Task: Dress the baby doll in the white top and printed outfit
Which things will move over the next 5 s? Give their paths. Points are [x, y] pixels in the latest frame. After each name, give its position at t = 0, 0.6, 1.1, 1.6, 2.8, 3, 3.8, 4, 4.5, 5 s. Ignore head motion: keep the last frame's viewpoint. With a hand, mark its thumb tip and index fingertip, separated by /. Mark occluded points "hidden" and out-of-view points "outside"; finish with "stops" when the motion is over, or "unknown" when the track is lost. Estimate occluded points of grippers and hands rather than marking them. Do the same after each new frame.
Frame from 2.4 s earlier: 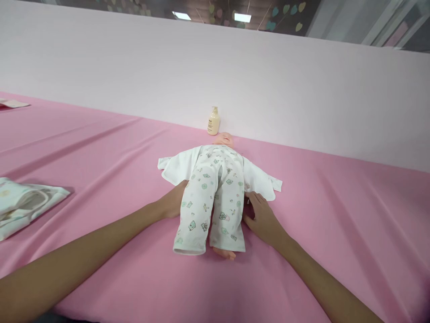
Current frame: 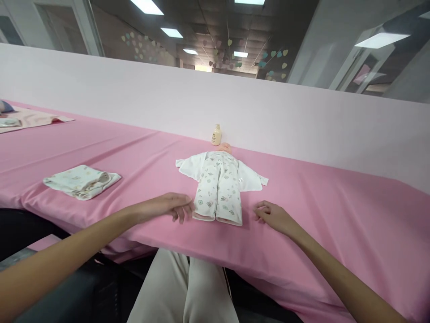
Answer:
white printed baby top: [220, 161] [221, 160] [221, 162] [219, 166] [219, 166] [220, 164] [219, 168] stops
left hand: [192, 198]/[194, 211] [187, 169]/[179, 171] [220, 165]/[219, 162] [205, 172]/[204, 166] [200, 175]/[196, 176] [213, 159]/[209, 163] [216, 162]/[214, 162] [216, 163]/[215, 164] [224, 160]/[221, 163] [225, 160]/[223, 164]
right hand: [253, 207]/[253, 210] [252, 184]/[261, 188] [223, 169]/[223, 166] [229, 159]/[230, 165] [222, 175]/[227, 174] [223, 173]/[225, 174] [219, 162]/[226, 165] [220, 164]/[225, 165] [224, 162]/[225, 162] [225, 160]/[223, 160]

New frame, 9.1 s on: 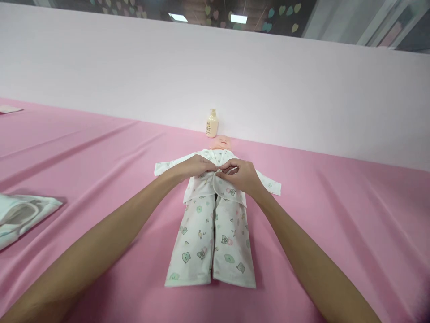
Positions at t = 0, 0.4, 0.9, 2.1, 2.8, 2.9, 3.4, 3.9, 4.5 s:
left hand: [221, 170]/[212, 176] [222, 170]/[216, 173] [220, 172]/[216, 169] [224, 157]/[218, 161] [223, 156]/[217, 159] [223, 156]/[218, 160] [222, 156]/[218, 160] [224, 156]/[215, 161] [223, 154]/[220, 159]
right hand: [216, 173]/[220, 171] [217, 173]/[223, 171] [218, 170]/[223, 170] [222, 155]/[226, 159] [225, 156]/[226, 156] [226, 157]/[225, 156] [224, 157]/[225, 153] stops

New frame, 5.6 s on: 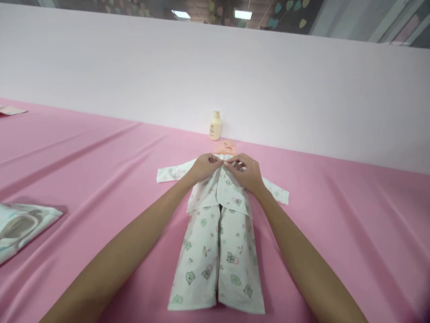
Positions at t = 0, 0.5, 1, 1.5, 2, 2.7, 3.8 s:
left hand: [224, 161]/[219, 163] [222, 155]/[223, 155] [224, 152]/[225, 153] [223, 155]/[222, 151] [224, 155]/[222, 152] [224, 156]/[224, 152] [224, 153]/[225, 150]
right hand: [227, 163]/[228, 162] [228, 156]/[229, 155] [225, 154]/[228, 153] [225, 153]/[228, 153] [225, 155]/[228, 155] [224, 157]/[228, 155] [224, 156]/[224, 156]

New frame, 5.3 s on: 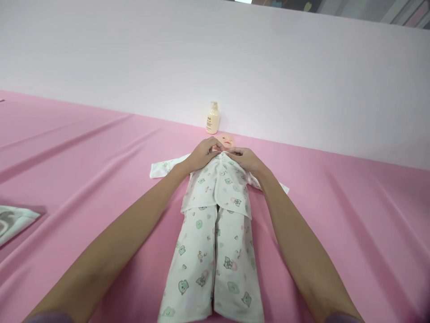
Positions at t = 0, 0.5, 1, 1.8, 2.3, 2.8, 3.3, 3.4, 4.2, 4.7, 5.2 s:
left hand: [220, 150]/[222, 151] [223, 149]/[220, 150] [226, 150]/[222, 153] [223, 147]/[221, 150] [223, 148]/[223, 152] [220, 147]/[218, 147] [216, 147]/[215, 146] [215, 145]/[213, 143] [196, 137]/[199, 144] [182, 219]/[179, 205] [181, 211]/[166, 216]
right hand: [223, 153]/[223, 154] [223, 152]/[223, 153] [223, 153]/[223, 153] [225, 149]/[223, 151] [225, 149]/[228, 145] [225, 148]/[229, 147] [227, 147]/[228, 146] [229, 147]/[230, 146] [245, 154]/[242, 152] [251, 224]/[252, 219] [253, 223]/[262, 234]

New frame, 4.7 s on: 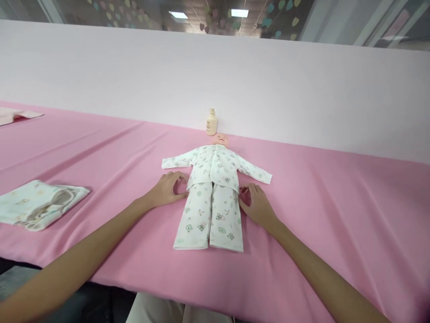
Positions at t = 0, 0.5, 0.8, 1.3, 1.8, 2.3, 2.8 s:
left hand: [188, 193]/[185, 185] [187, 188]/[177, 191] [188, 189]/[182, 187] [181, 179]/[189, 178] [170, 163]/[173, 159] [167, 163]/[170, 158] [164, 164]/[164, 155]
right hand: [239, 197]/[240, 194] [241, 197]/[246, 203] [241, 197]/[244, 199] [247, 192]/[239, 181] [264, 173]/[259, 168] [269, 176]/[268, 174] [276, 176]/[275, 171]

